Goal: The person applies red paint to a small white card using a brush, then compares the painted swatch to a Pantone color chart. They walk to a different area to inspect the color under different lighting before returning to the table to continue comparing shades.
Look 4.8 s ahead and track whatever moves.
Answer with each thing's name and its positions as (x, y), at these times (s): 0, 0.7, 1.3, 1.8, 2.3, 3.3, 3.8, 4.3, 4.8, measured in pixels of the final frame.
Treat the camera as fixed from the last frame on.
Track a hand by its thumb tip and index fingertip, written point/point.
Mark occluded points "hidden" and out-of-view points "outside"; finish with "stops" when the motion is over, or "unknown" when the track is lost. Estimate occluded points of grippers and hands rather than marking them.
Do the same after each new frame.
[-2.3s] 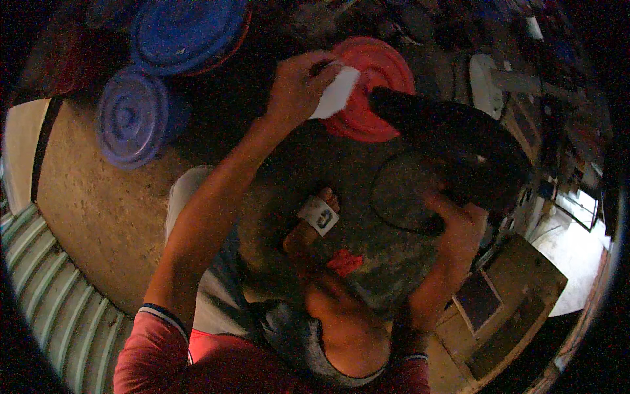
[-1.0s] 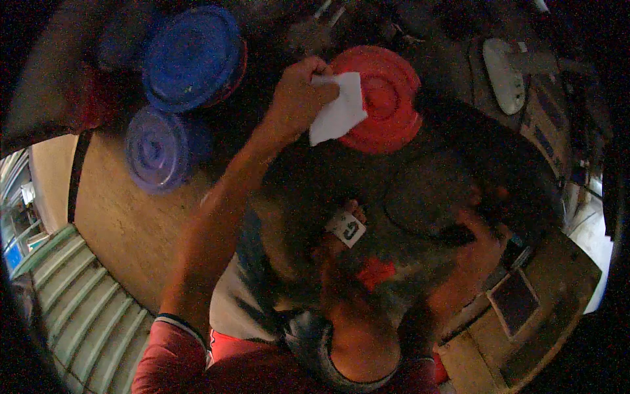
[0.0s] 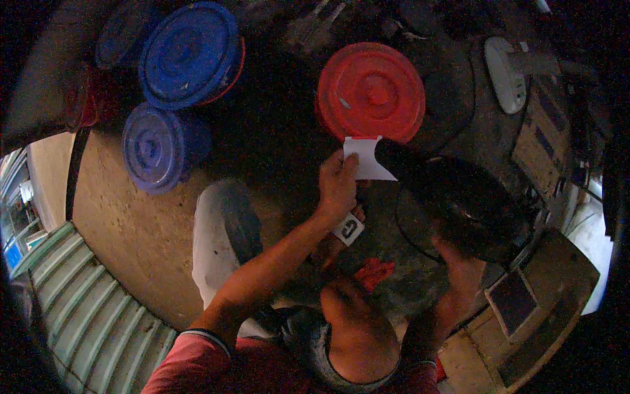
white paper card with red swatch: (366, 160) (361, 168) (328, 133) (330, 139) (329, 143) (333, 142) (339, 138) (337, 136) (337, 133)
black hair dryer: (468, 204) (486, 197) (470, 195) (443, 184) (438, 177) (444, 177) (452, 163) (452, 151) (453, 153)
left hand: (359, 158)/(360, 156) (361, 168)/(360, 150) (318, 133)/(322, 105) (317, 136)/(310, 103) (320, 132)/(308, 119) (291, 130)/(307, 125) (288, 127)/(317, 126) (284, 126)/(313, 124) (307, 125)/(319, 129)
right hand: (439, 241)/(456, 218) (455, 239)/(475, 219) (434, 234)/(452, 213) (413, 224)/(437, 197) (408, 217)/(424, 189) (418, 218)/(433, 189) (429, 205)/(441, 172) (424, 199)/(438, 168) (428, 199)/(447, 170)

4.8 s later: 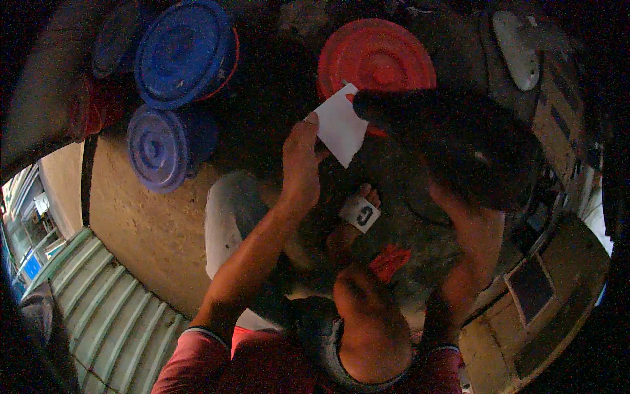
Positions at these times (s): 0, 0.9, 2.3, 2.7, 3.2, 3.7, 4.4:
white paper card with red swatch: (341, 123) (312, 164) hidden hidden hidden hidden hidden
left hand: (308, 116)/(323, 119) (287, 183)/(287, 170) unknown
right hand: (436, 192)/(457, 159) (450, 211)/(444, 208) unknown

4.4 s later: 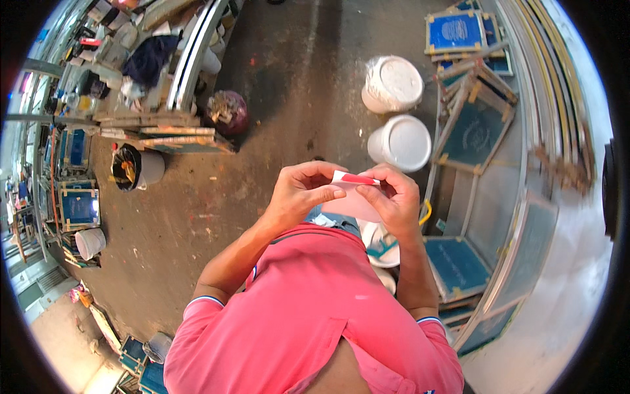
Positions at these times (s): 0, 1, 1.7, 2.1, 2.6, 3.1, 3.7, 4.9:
white paper card with red swatch: (354, 194) outside outside outside outside outside outside outside
left hand: (342, 191)/(343, 171) outside outside outside outside outside outside outside
right hand: (360, 187)/(362, 179) outside outside outside outside outside outside outside

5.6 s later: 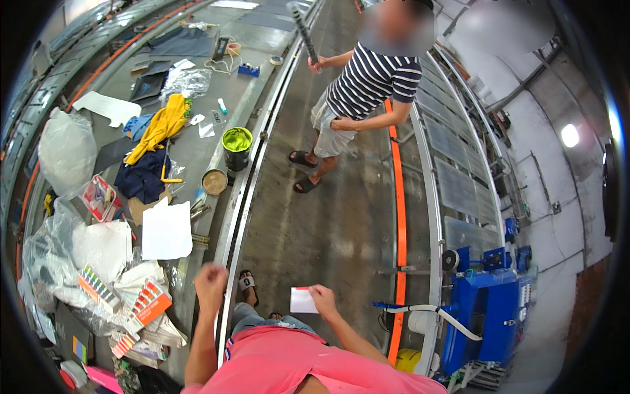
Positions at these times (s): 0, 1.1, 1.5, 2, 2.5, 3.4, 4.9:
white paper card with red swatch: (304, 300) (216, 373) (200, 364) (220, 352) (216, 351) (138, 334) (136, 332)
Pantone fan deck with red strip extended: (140, 317) (140, 317) (140, 317) (140, 317) (140, 317) (128, 328) (129, 329)
left hand: (227, 273)/(225, 271) outside/(222, 393) (214, 392)/(217, 391) (214, 384)/(216, 382) (191, 378)/(194, 375) (130, 334)/(131, 331) (134, 342)/(137, 336)
right hand: (313, 290)/(312, 292) (210, 363)/(213, 360) (194, 355)/(197, 353) (212, 338)/(214, 338) (206, 337)/(210, 337) (129, 326)/(134, 324) (129, 325)/(133, 324)

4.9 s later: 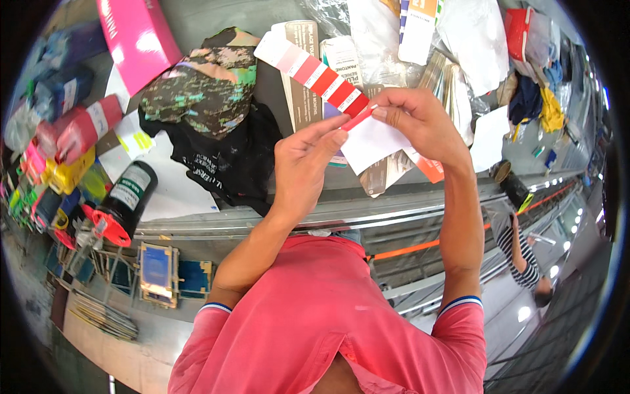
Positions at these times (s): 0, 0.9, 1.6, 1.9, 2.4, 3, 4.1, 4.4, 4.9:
white paper card with red swatch: (371, 140) (377, 142) (376, 132) (373, 125) (369, 125) (371, 119) (365, 127) (369, 127) (430, 129)
Pantone fan deck with red strip extended: (358, 104) (359, 107) (401, 155) (398, 153) (396, 150) (345, 98) (333, 106) (337, 102) (386, 121)
left hand: (340, 134)/(343, 121) (354, 144)/(344, 126) (336, 97)/(337, 97) (325, 85)/(328, 80) (320, 85)/(327, 80) (319, 90)/(317, 74) (311, 103)/(321, 88) (317, 98)/(326, 86) (354, 116)/(351, 107)
right hand: (378, 114)/(376, 116) (382, 116)/(376, 120) (376, 98)/(371, 99) (375, 89)/(372, 92) (370, 90)/(368, 92) (366, 91)/(361, 90) (360, 94)/(358, 98) (360, 93)/(361, 98) (436, 101)/(429, 100)

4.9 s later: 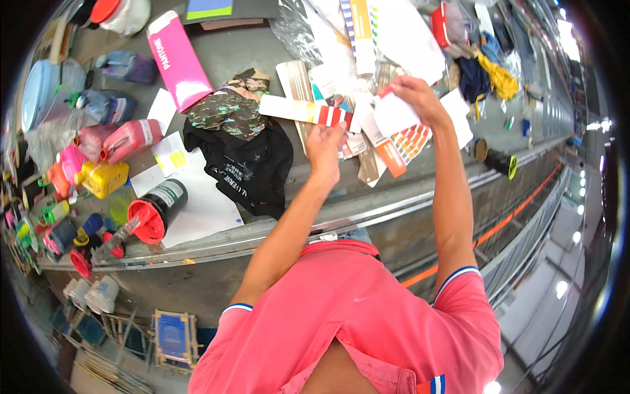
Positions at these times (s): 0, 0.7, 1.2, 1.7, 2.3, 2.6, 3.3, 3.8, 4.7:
white paper card with red swatch: (395, 113) (438, 188) (444, 218) (469, 286) (462, 275) (463, 274) (469, 273) (470, 273) (461, 270)
Pantone fan deck with red strip extended: (364, 122) (363, 113) (378, 119) (433, 233) (433, 252) (435, 253) (436, 256) (442, 263) (437, 257)
left hand: (340, 122)/(337, 118) (342, 89)/(318, 100) (376, 109)/(372, 94) (425, 259)/(439, 224) (420, 275)/(430, 247) (428, 278)/(432, 250) (431, 283)/(427, 245) stops
right hand: (391, 91)/(388, 94) (443, 171)/(439, 172) (455, 207)/(451, 207) (479, 269)/(476, 270) (462, 261)/(459, 261) (463, 259)/(461, 260) (468, 258)/(467, 259) (467, 262)/(465, 261) (458, 259)/(456, 258)

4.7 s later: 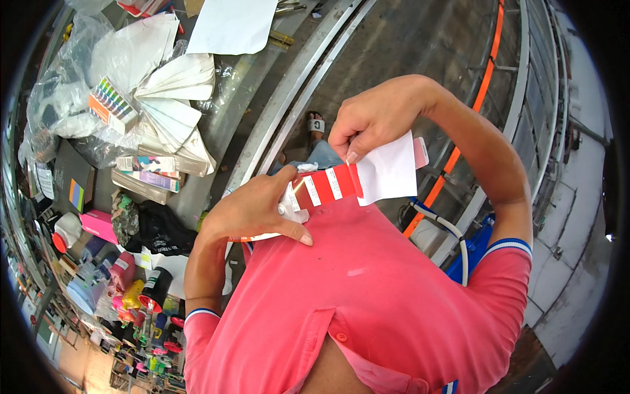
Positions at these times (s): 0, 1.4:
white paper card with red swatch: (385, 170) (475, 131)
Pantone fan deck with red strip extended: (293, 198) (374, 79)
left hand: (314, 244)/(301, 182) (363, 114)/(368, 65)
right hand: (353, 162)/(362, 157) (460, 100)/(460, 99)

